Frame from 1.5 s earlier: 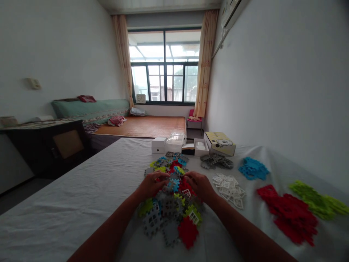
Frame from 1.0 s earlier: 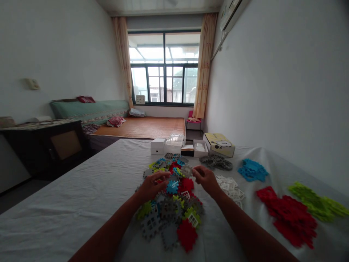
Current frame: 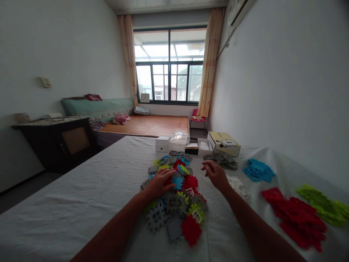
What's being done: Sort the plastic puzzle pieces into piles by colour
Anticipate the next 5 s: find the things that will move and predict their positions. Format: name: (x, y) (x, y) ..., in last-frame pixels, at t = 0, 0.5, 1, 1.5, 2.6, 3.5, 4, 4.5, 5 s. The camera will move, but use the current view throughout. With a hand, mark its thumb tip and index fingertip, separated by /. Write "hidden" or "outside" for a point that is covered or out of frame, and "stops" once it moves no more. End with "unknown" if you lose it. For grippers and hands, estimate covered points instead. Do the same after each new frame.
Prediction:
blue puzzle piece: (178, 182) (178, 186) (214, 158) (254, 165) hidden hidden hidden hidden hidden
red lattice puzzle piece: hidden hidden (180, 184) (180, 184) (212, 173) hidden hidden hidden hidden
solid red square puzzle piece: (191, 230) (191, 230) (191, 230) (191, 230) (191, 230) (190, 215) (278, 200) hidden hidden
left hand: (174, 186)/(177, 172) (174, 185)/(174, 180) (172, 178)/(175, 174) (171, 177)/(174, 173) (171, 178)/(175, 174) (168, 175)/(172, 174) (168, 177)/(173, 176) stops
right hand: (206, 166)/(203, 165) (189, 180)/(185, 177) (219, 160)/(219, 159) (249, 163)/(255, 162) (218, 172)/(215, 170) (190, 234)/(185, 209) (272, 198)/(278, 194) (197, 208)/(188, 191) (189, 182)/(186, 182)

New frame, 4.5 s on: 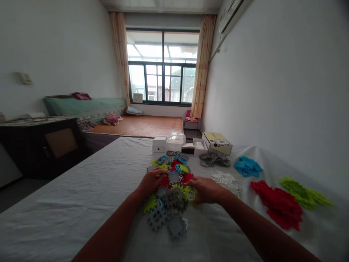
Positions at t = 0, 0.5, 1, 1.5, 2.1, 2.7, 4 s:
lime green puzzle piece: hidden (182, 184) (238, 159) (315, 193) hidden hidden hidden
grey lattice puzzle piece: hidden hidden (194, 183) (194, 183) (194, 184) (202, 174) hidden
right hand: (195, 203)/(187, 188) (188, 179)/(185, 179) (245, 159)/(243, 158) (325, 184)/(317, 185) (196, 193)/(192, 179) (201, 180)/(199, 169) (188, 170)/(185, 168)

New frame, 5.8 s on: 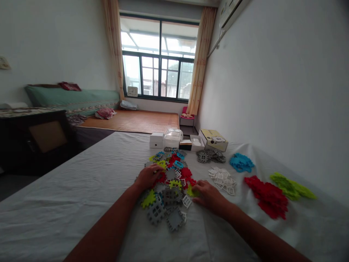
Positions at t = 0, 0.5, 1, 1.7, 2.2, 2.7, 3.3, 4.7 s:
lime green puzzle piece: (191, 191) (225, 185) (278, 179) hidden hidden hidden hidden hidden
small red puzzle piece: (196, 183) (196, 183) (196, 183) (207, 185) (267, 188) hidden hidden hidden
right hand: (194, 201)/(193, 194) (232, 181)/(232, 185) (277, 173)/(275, 171) (209, 189)/(207, 182) (266, 189)/(265, 186) (255, 191)/(252, 183) (196, 179)/(191, 172) (189, 189)/(183, 176)

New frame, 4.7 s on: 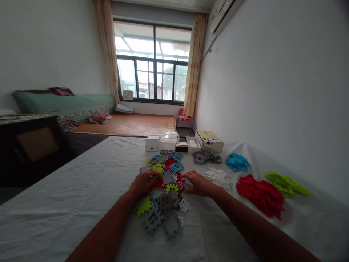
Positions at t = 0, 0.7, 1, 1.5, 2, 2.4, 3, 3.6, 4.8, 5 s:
red puzzle piece: (181, 185) (180, 183) (185, 180) (186, 183) (184, 184) (248, 174) hidden hidden hidden hidden
red frame puzzle piece: hidden hidden hidden hidden hidden (185, 185) (182, 186) (242, 184) hidden hidden
right hand: (186, 193)/(180, 180) (184, 190)/(180, 184) (190, 183)/(188, 176) (192, 179)/(189, 179) (186, 191)/(184, 184) (247, 178)/(245, 174) (182, 191)/(178, 184) (234, 184)/(234, 176) (184, 174)/(183, 168) (192, 172)/(191, 170)

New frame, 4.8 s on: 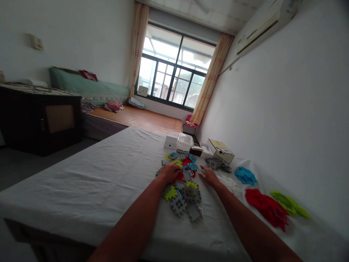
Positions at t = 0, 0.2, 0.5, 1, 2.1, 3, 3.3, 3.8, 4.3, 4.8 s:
grey square puzzle piece: hidden hidden hidden hidden hidden (188, 168) (194, 163) (197, 162) (212, 161) hidden
heap of mixed puzzle pieces: (182, 185) (182, 185) (182, 186) (178, 171) (186, 168) (189, 169) stops
left hand: (179, 171)/(182, 171) (179, 170)/(182, 171) (176, 165)/(178, 165) (168, 156)/(168, 158) (171, 155)/(170, 159) stops
right hand: (200, 173)/(199, 168) (207, 172)/(206, 171) (200, 200)/(194, 184) (184, 173)/(182, 162) (190, 171)/(186, 169) (197, 170)/(194, 163) (198, 162)/(195, 160) (201, 160)/(199, 160) (213, 158)/(213, 160) (199, 171)/(196, 170)

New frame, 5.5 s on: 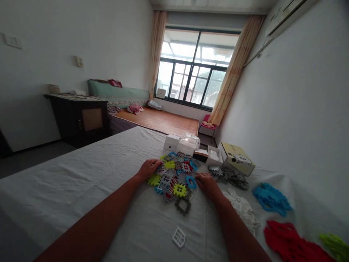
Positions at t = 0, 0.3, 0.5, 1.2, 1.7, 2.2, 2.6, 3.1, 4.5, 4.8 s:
grey lattice puzzle piece: (166, 178) (166, 178) (166, 178) (167, 179) (176, 175) (221, 171) hidden hidden hidden hidden
left hand: (162, 161)/(163, 165) (162, 161)/(163, 165) (162, 162)/(164, 165) (167, 170)/(169, 168) (177, 178)/(181, 173) (171, 169)/(176, 169) (174, 187)/(178, 175) (175, 184)/(177, 162) (171, 179)/(173, 177) (172, 172)/(175, 174)
right hand: (198, 180)/(195, 180) (204, 176)/(200, 175) (200, 182)/(195, 177) (197, 176)/(194, 171) (179, 177)/(178, 176) (227, 170)/(229, 170) (199, 171)/(197, 167) (183, 177)/(179, 170) (189, 173)/(186, 170) (179, 179)/(177, 174)

